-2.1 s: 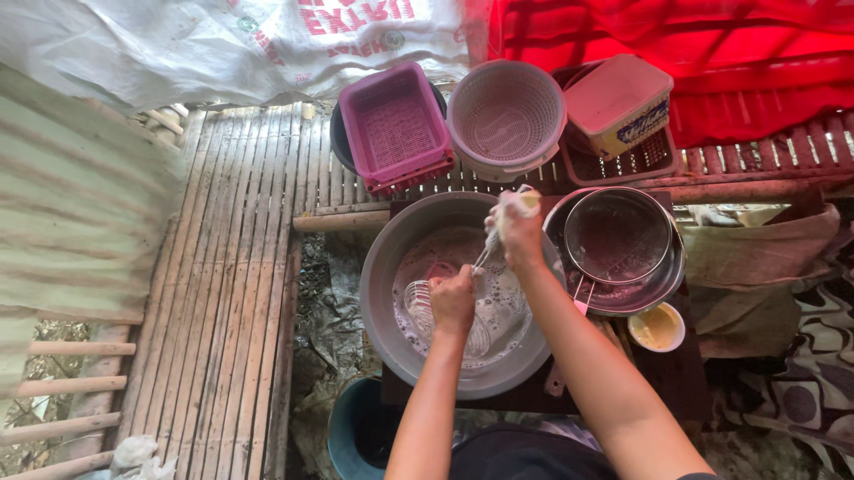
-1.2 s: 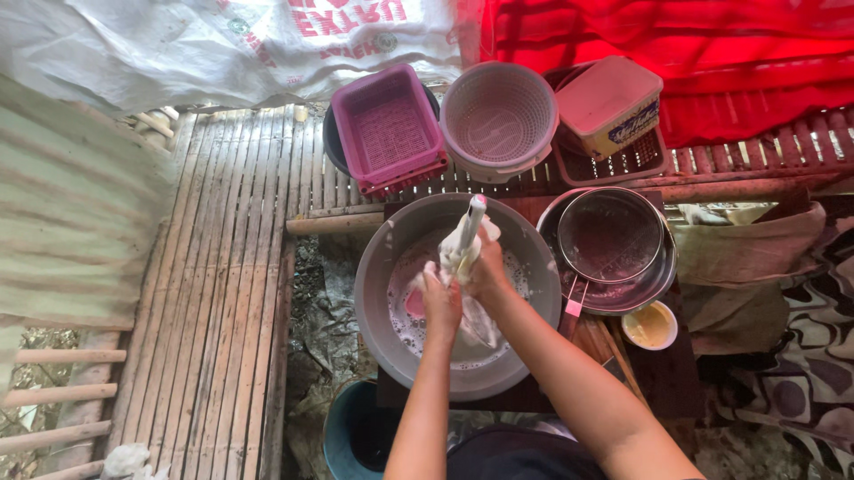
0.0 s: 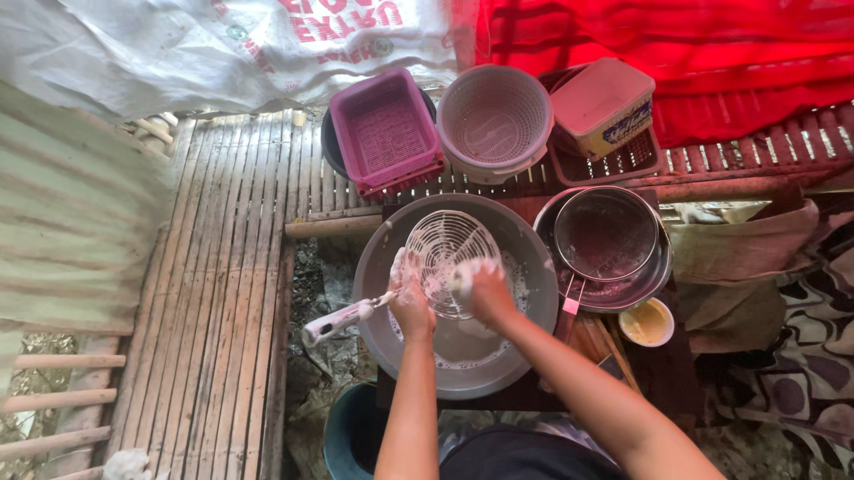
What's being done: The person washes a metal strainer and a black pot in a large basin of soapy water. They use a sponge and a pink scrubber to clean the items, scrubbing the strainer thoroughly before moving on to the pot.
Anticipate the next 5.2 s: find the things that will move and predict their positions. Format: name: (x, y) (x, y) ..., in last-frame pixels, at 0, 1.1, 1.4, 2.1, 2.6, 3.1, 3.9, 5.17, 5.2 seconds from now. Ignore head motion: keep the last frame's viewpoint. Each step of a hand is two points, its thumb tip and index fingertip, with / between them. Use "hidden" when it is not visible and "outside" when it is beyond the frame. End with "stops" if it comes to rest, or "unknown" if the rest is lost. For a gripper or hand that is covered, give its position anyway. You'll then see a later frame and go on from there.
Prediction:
wire skimmer strainer with handle: (440, 267) (437, 264) (442, 266) (432, 268) (427, 262) (447, 257) (450, 264) (517, 189) (514, 189)
soapy yellow sponge: (468, 277) (463, 290) (451, 290) (507, 250) (454, 274) (486, 250) (504, 271) (518, 271) (517, 270)
left hand: (416, 270)/(404, 249) (410, 265)/(404, 248) (421, 257)/(407, 244) (418, 271)/(419, 269) (440, 288)/(429, 265) (457, 281)/(443, 252) (456, 306)/(468, 284) (479, 270)/(479, 269) (476, 267)/(475, 266)
right hand: (460, 294)/(459, 281) (455, 306)/(444, 292) (439, 304)/(429, 286) (499, 252)/(501, 244) (454, 287)/(444, 273) (478, 239)/(474, 243) (493, 266)/(490, 267) (509, 262)/(508, 259) (508, 263)/(507, 259)

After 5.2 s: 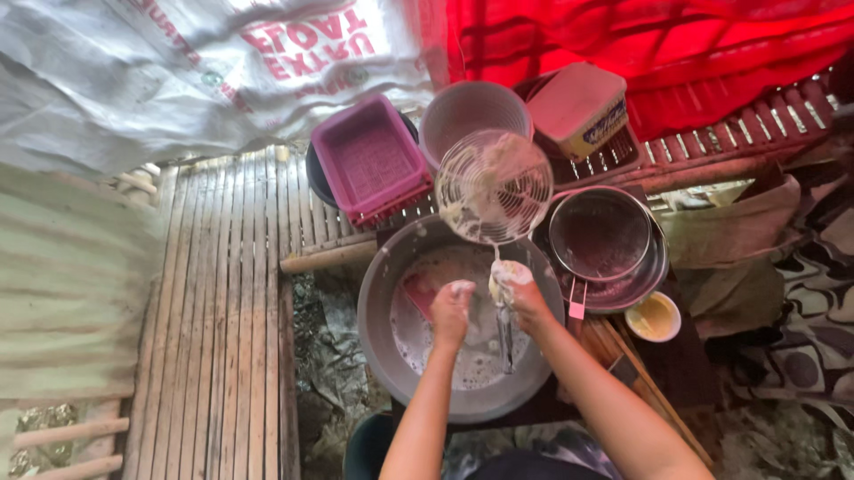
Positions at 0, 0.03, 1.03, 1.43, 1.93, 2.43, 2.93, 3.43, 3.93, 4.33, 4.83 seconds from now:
wire skimmer strainer with handle: (495, 200) (493, 200) (477, 163) (513, 120) (581, 85) (553, 104) (492, 110) (486, 123) (497, 123) (531, 138) (536, 151)
soapy yellow sponge: (506, 280) (505, 279) (493, 249) (514, 209) (558, 192) (544, 190) (498, 200) (503, 206) (512, 207) (536, 216) (550, 230)
black pot: (318, 172) (318, 172) (318, 172) (318, 172) (318, 172) (318, 172) (361, 151) (359, 160) (358, 159) (346, 160) (413, 221)
nested pink plastic baskets: (370, 157) (370, 157) (367, 149) (376, 111) (476, 78) (486, 80) (479, 90) stops
left hand: (468, 284)/(467, 282) (464, 281)/(463, 280) (390, 199)/(387, 191) (417, 175)/(416, 163) (499, 156)/(494, 157) (497, 155)/(492, 138) (372, 191)/(369, 196) (368, 201)/(369, 205) (342, 199)/(333, 199) (331, 230)/(322, 227) (365, 285)/(354, 280)
right hand: (496, 272)/(495, 269) (496, 273)/(494, 269) (485, 244)/(482, 243) (509, 202)/(507, 197) (548, 180)/(549, 179) (535, 184)/(542, 173) (489, 205)/(493, 185) (493, 204)/(494, 192) (501, 208)/(503, 194) (524, 219)/(528, 203) (540, 239)/(543, 219)

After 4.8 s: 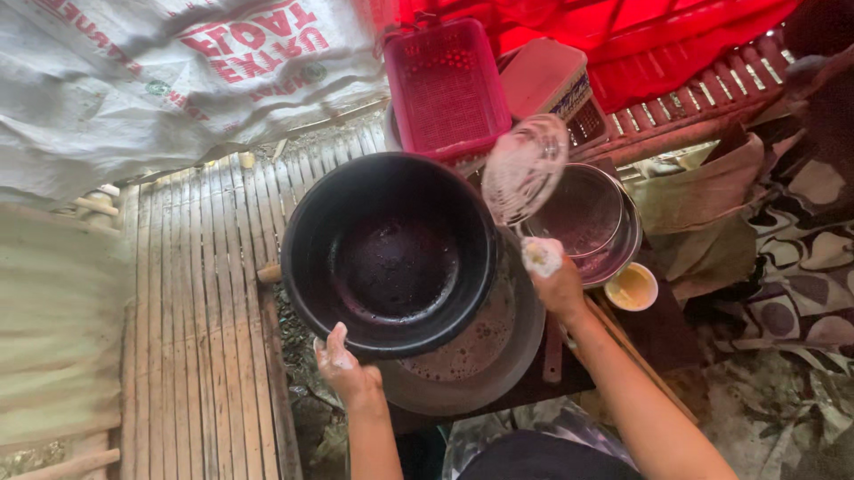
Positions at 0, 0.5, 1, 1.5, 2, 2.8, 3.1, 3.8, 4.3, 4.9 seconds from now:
wire skimmer strainer with handle: (523, 181) (584, 217) (585, 254) (588, 285) (585, 306) stops
soapy yellow sponge: (540, 256) (584, 278) (572, 298) (579, 298) (490, 315) (386, 379) (386, 398) (376, 350) (397, 249) (404, 259)
black pot: (391, 255) (401, 314) (412, 346) (408, 351) (347, 369) (401, 362) (404, 364) (418, 377) (417, 412) (407, 412)
left hand: (341, 329)/(329, 322) (349, 363)/(338, 361) (362, 382)/(350, 382) (354, 375)/(344, 379) (347, 400)/(339, 415) (342, 395)/(348, 404) (336, 389)/(352, 406) (341, 358)/(346, 341) (372, 354)/(366, 342) (384, 354)/(365, 332)
right hand: (530, 266)/(533, 244) (568, 285)/(583, 272) (558, 296)/(562, 284) (561, 298)/(581, 285) (479, 328)/(477, 311) (386, 396)/(374, 391) (375, 402)/(379, 403) (370, 368)/(360, 339) (381, 273)/(372, 269) (393, 272)/(391, 256)

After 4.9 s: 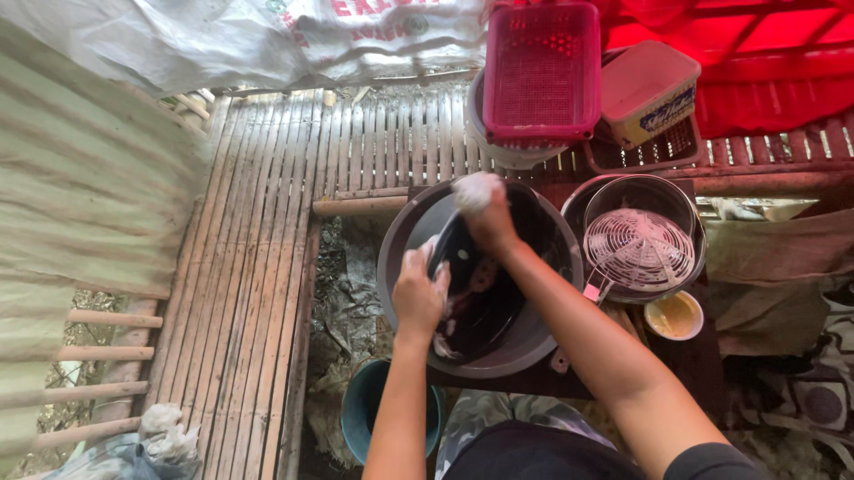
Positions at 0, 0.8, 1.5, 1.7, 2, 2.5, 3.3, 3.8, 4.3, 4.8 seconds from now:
soapy yellow sponge: (475, 192) (502, 297) (464, 222) (464, 226) (495, 175) (511, 183) (520, 187) (521, 187) (498, 197) (530, 274)
black pot: (478, 273) (450, 261) (477, 269) (481, 273) (478, 274) (477, 272) (480, 272) (480, 270) (477, 273) (461, 265)
left hand: (445, 263)/(432, 241) (420, 273)/(406, 271) (432, 250)/(433, 240) (435, 253)/(433, 245) (455, 269)/(440, 253) (445, 261)/(440, 236) (448, 262)/(442, 236) (446, 250)/(438, 228) (446, 248)/(439, 225) (431, 268)/(418, 251)
right hand: (463, 202)/(464, 187) (490, 297)/(489, 295) (444, 235)/(441, 217) (461, 238)/(451, 214) (490, 174)/(487, 177) (506, 188)/(499, 180) (513, 189)/(510, 181) (510, 186)/(507, 179) (488, 199)/(484, 190) (524, 278)/(526, 274)

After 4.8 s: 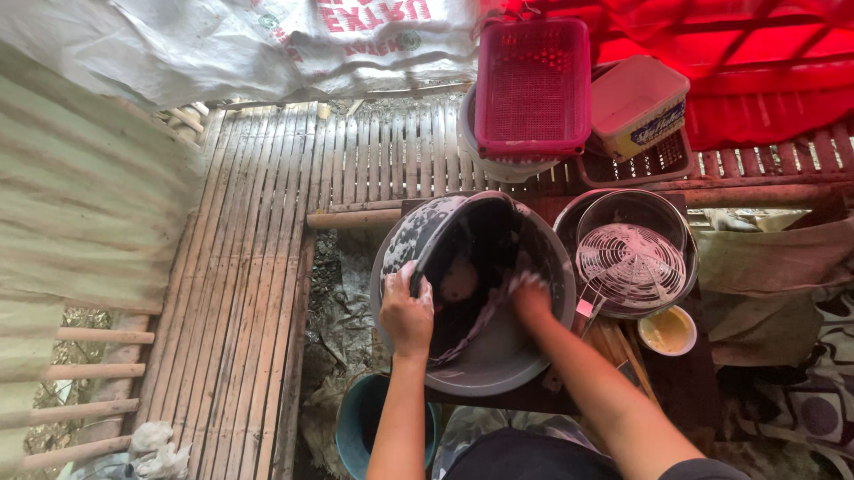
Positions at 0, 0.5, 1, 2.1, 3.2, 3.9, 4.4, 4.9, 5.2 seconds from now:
soapy yellow sponge: (524, 283) (452, 301) (419, 282) (423, 280) (422, 308) (460, 226) (428, 274) (492, 262) (432, 319)
black pot: (454, 276) (453, 281) (461, 280) (472, 274) (472, 267) (476, 272) (478, 262) (470, 257) (462, 262)
left hand: (424, 279)/(411, 262) (396, 269)/(398, 282) (397, 273)/(403, 284) (418, 271)/(417, 282) (410, 287)/(399, 289) (421, 298)/(410, 292) (425, 296)/(419, 292) (414, 294)/(408, 291) (419, 294)/(407, 292)
right hand: (518, 286)/(520, 283) (440, 303)/(446, 299) (400, 284)/(405, 279) (408, 283)/(410, 275) (425, 318)/(411, 297) (446, 246)/(452, 224) (426, 295)/(419, 270) (489, 268)/(489, 256) (418, 326)/(421, 303)

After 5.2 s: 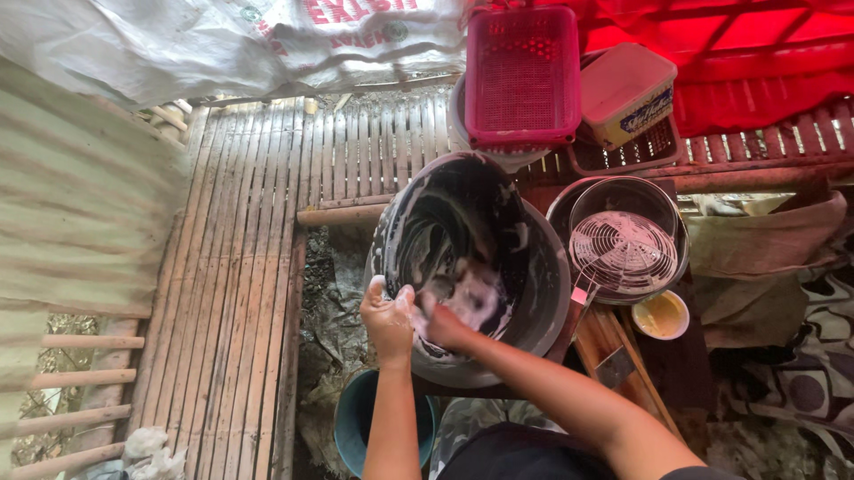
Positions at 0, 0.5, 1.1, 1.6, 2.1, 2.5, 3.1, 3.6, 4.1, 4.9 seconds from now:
soapy yellow sponge: (423, 312) (449, 330) (438, 325) (475, 306) (458, 321) (431, 334) (459, 305) (431, 331) (430, 242) (441, 330)
black pot: (451, 253) (444, 273) (457, 273) (457, 274) (465, 278) (448, 267) (457, 267) (449, 273) (464, 274) (456, 287)
left hand: (409, 288)/(397, 286) (411, 273)/(400, 269) (414, 312)/(397, 315) (410, 254)/(395, 253) (420, 336)/(405, 335) (408, 293)/(398, 295) (418, 278)/(406, 273) (414, 258)/(405, 270) (423, 267)/(415, 276) (390, 268)/(385, 274)
right hand: (409, 319)/(411, 296) (451, 341)/(442, 323) (425, 319)/(428, 320) (479, 314)/(477, 309) (467, 332)/(467, 329) (424, 341)/(414, 320) (452, 330)/(452, 293) (414, 333)/(409, 315) (414, 253)/(404, 244) (416, 331)/(408, 330)

